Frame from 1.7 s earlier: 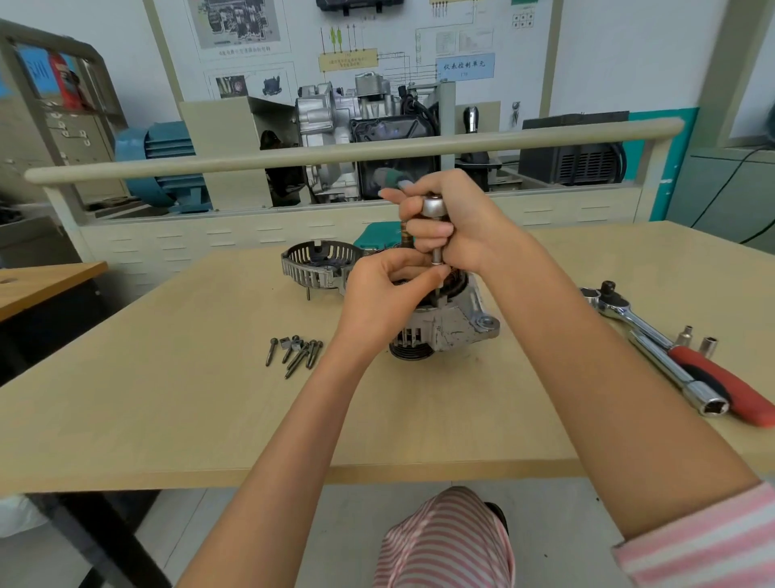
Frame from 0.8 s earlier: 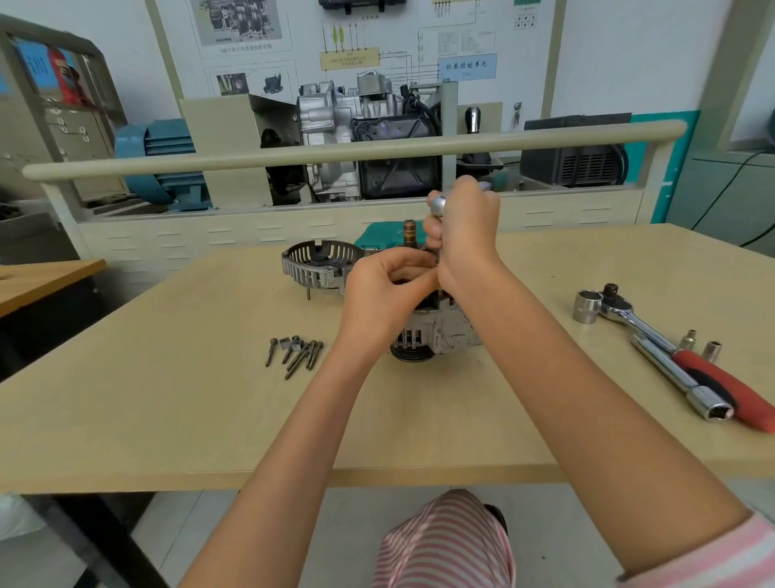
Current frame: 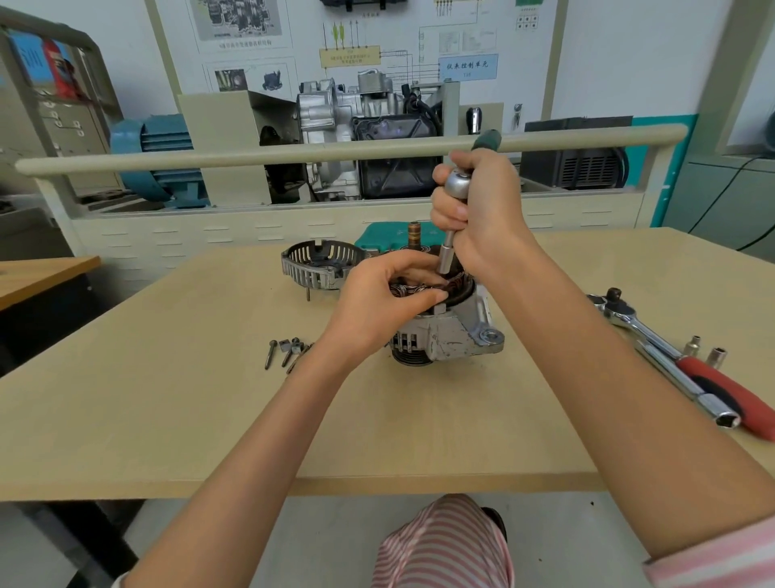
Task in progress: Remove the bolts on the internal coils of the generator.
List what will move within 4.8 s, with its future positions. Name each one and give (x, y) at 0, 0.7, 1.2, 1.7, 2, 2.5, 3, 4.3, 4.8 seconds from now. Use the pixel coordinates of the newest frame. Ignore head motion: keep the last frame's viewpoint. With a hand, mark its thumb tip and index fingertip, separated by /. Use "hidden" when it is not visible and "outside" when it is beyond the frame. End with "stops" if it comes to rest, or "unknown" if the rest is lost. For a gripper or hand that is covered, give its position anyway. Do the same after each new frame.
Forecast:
green-handled ratchet wrench with socket extension: (461, 179) (474, 244) (455, 243) (454, 238) (451, 235) (417, 221) (409, 220) (447, 178) (454, 178)
generator body with copper coils: (437, 320) (436, 319) (429, 320) (423, 319) (421, 316) (415, 313) (414, 315) (416, 308) (416, 308)
long steel bolt: hidden hidden hidden (417, 267) (405, 255) (387, 238) (360, 277) (282, 346) (267, 343)
left hand: (443, 293)/(445, 259) (438, 281)/(439, 246) (432, 268)/(434, 239) (414, 247)/(424, 220) (406, 236)/(412, 212) (379, 215)/(385, 193) (373, 249)/(377, 233) (282, 346)/(288, 337) (274, 336)/(276, 323)
right hand: (450, 161)/(453, 167) (431, 293)/(443, 272) (415, 298)/(444, 273) (419, 284)/(437, 263) (398, 270)/(430, 261) (402, 253)/(416, 251) (379, 250)/(400, 252) (423, 196)/(427, 202) (430, 195)/(435, 203)

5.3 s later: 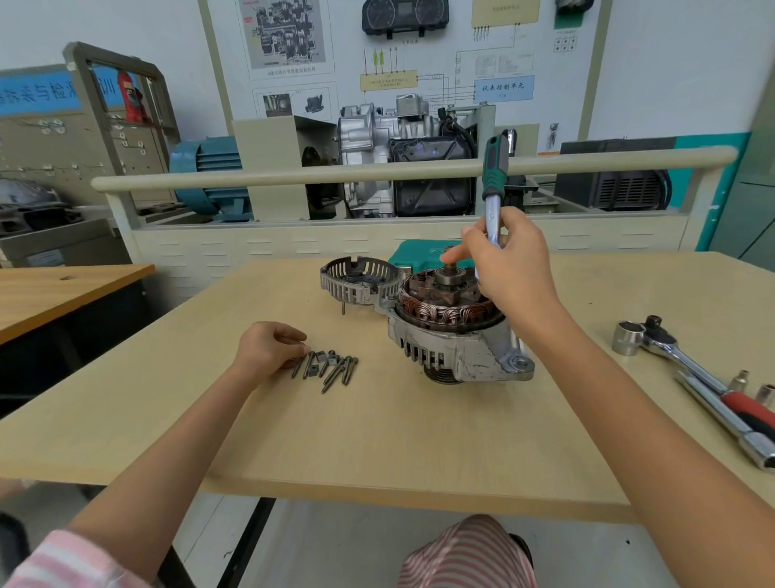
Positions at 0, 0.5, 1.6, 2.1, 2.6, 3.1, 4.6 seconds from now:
green-handled ratchet wrench with socket extension: (493, 209) (516, 214) (484, 233) (497, 226) (467, 236) (481, 235) (476, 239)
left hand: (306, 352)/(303, 341) (312, 342)/(305, 338) (385, 325)/(409, 275) (452, 361)/(460, 308) (464, 359)/(471, 323) (495, 293)/(487, 295) (488, 298)/(482, 329)
right hand: (471, 226)/(474, 231) (506, 207)/(493, 214) (470, 230)/(443, 222) (482, 225)/(461, 215) (451, 232)/(429, 230) (464, 230)/(444, 226) (457, 231)/(441, 227)

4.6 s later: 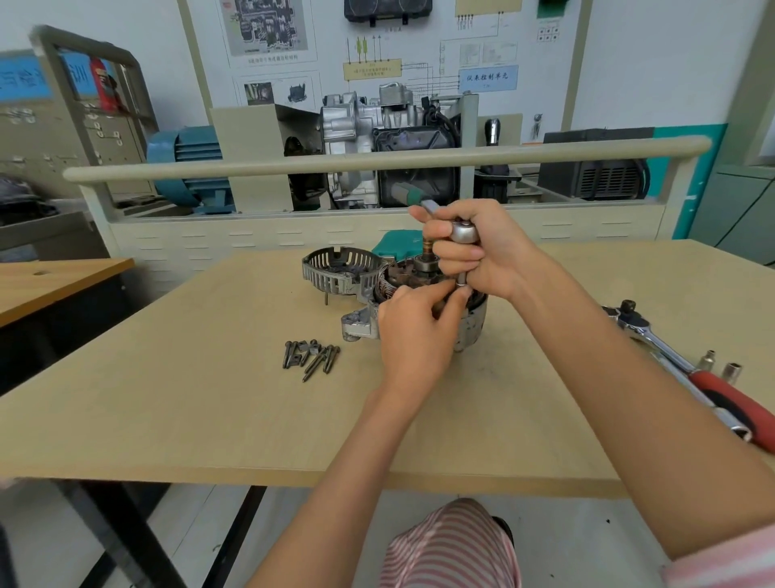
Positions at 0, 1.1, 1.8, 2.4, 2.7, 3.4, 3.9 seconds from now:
green-handled ratchet wrench with socket extension: (452, 224) (418, 224) (405, 228) (434, 226) (450, 223) stops
left hand: (464, 283)/(459, 314) (438, 292)/(420, 324) (426, 296)/(443, 301) (441, 287)/(455, 285) (438, 290)/(453, 289) (439, 293)/(456, 301) (435, 296)/(455, 306)
right hand: (433, 217)/(417, 213) (402, 216)/(387, 215) (400, 213)/(387, 216) (415, 220)/(408, 211) (443, 212)/(445, 197) stops

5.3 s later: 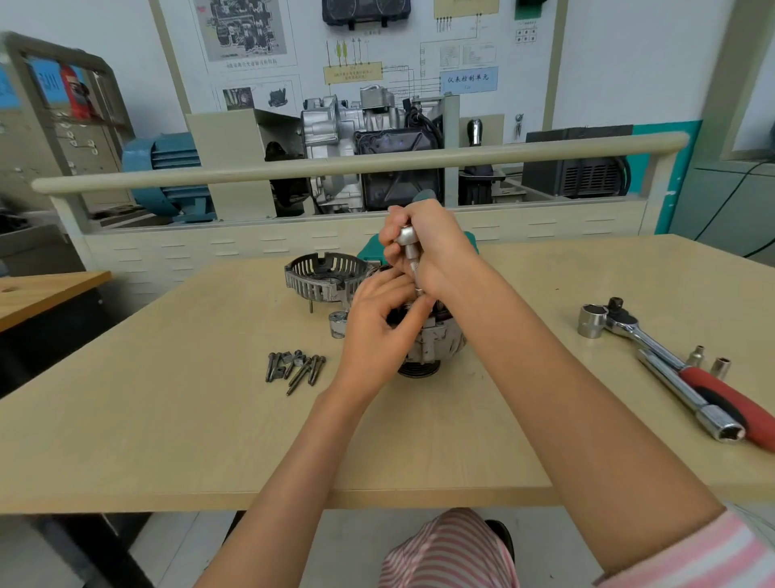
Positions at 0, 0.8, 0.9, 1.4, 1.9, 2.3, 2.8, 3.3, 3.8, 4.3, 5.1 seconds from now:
green-handled ratchet wrench with socket extension: (411, 229) (433, 222) (419, 228) (419, 225) (433, 225) (419, 229) (417, 230) (411, 228) (414, 226) (416, 224) (462, 224)
left hand: (429, 292)/(438, 294) (428, 294)/(445, 301) (436, 290)/(443, 304) (426, 298)/(440, 315) (429, 296)/(444, 313) (426, 295)/(432, 321) (430, 293)/(430, 323) (429, 294)/(423, 324) (429, 293)/(435, 314) (429, 294)/(426, 320) (427, 297)/(443, 299)
right hand: (400, 228)/(400, 212) (429, 218)/(423, 203) (403, 227)/(396, 207) (412, 221)/(407, 205) (430, 221)/(425, 207) (406, 225)/(398, 208) (398, 226)/(387, 209) (381, 225)/(372, 213) (390, 224)/(384, 206) (390, 223)/(388, 207) (453, 216)/(447, 205)

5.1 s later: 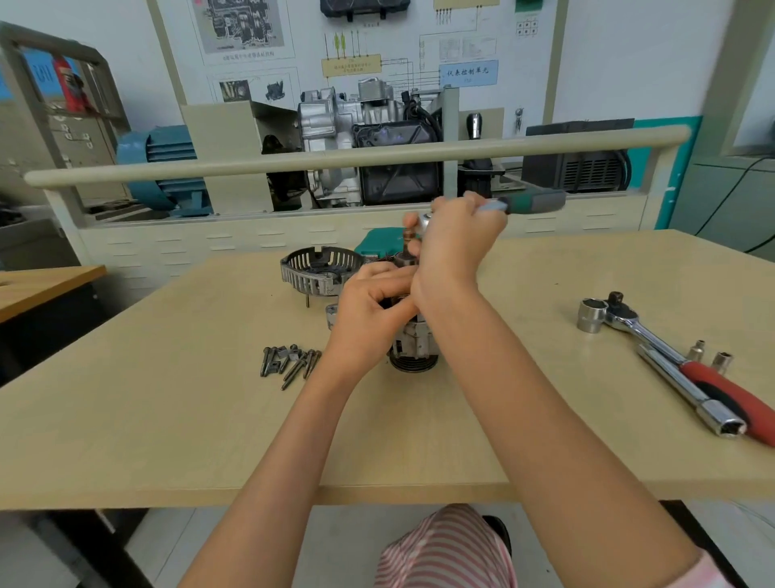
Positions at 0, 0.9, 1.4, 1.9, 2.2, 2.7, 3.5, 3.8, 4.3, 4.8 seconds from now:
green-handled ratchet wrench with socket extension: (460, 215) (403, 217) (413, 215) (407, 216) (455, 210) (461, 212) (410, 214) (466, 215) (459, 214) (453, 211)
left hand: (424, 290)/(440, 291) (427, 286)/(423, 317) (426, 283)/(430, 308) (424, 285)/(429, 309) (425, 289)/(446, 306) (427, 287)/(446, 298) (423, 283)/(430, 308) (422, 288)/(434, 319) (426, 284)/(441, 303) (421, 288)/(440, 312)
right hand: (450, 207)/(445, 196) (376, 211)/(366, 200) (397, 214)/(392, 198) (390, 217)/(382, 198) (450, 200)/(438, 191) (452, 206)/(446, 193) (400, 216)/(395, 197) (460, 205)/(451, 194) (446, 213)/(437, 199) (445, 209)/(436, 199)

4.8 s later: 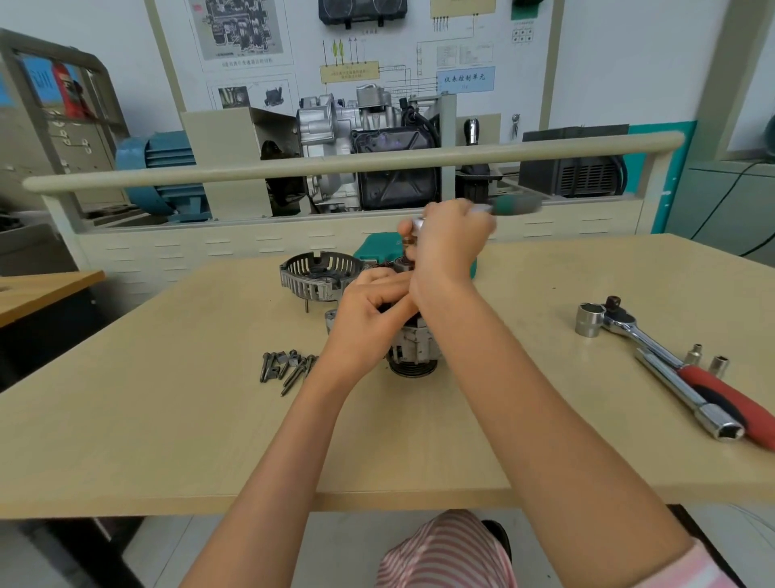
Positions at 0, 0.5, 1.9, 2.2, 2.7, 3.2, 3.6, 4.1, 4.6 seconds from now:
green-handled ratchet wrench with socket extension: (452, 217) (436, 218) (407, 221) (433, 219) (442, 219) (437, 219) (449, 219) (437, 218) (440, 218)
left hand: (420, 293)/(439, 318) (419, 297)/(434, 317) (428, 288)/(439, 300) (429, 292)/(447, 305) (425, 294)/(444, 297) (433, 290)/(439, 309) (429, 290)/(446, 303) (429, 290)/(437, 312) (430, 290)/(444, 302)
right hand: (444, 215)/(435, 205) (441, 211)/(426, 205) (394, 219)/(390, 205) (434, 212)/(423, 200) (445, 210)/(436, 200) (435, 214)/(427, 201) (446, 211)/(437, 203) (432, 207)/(424, 200) (432, 211)/(425, 202)

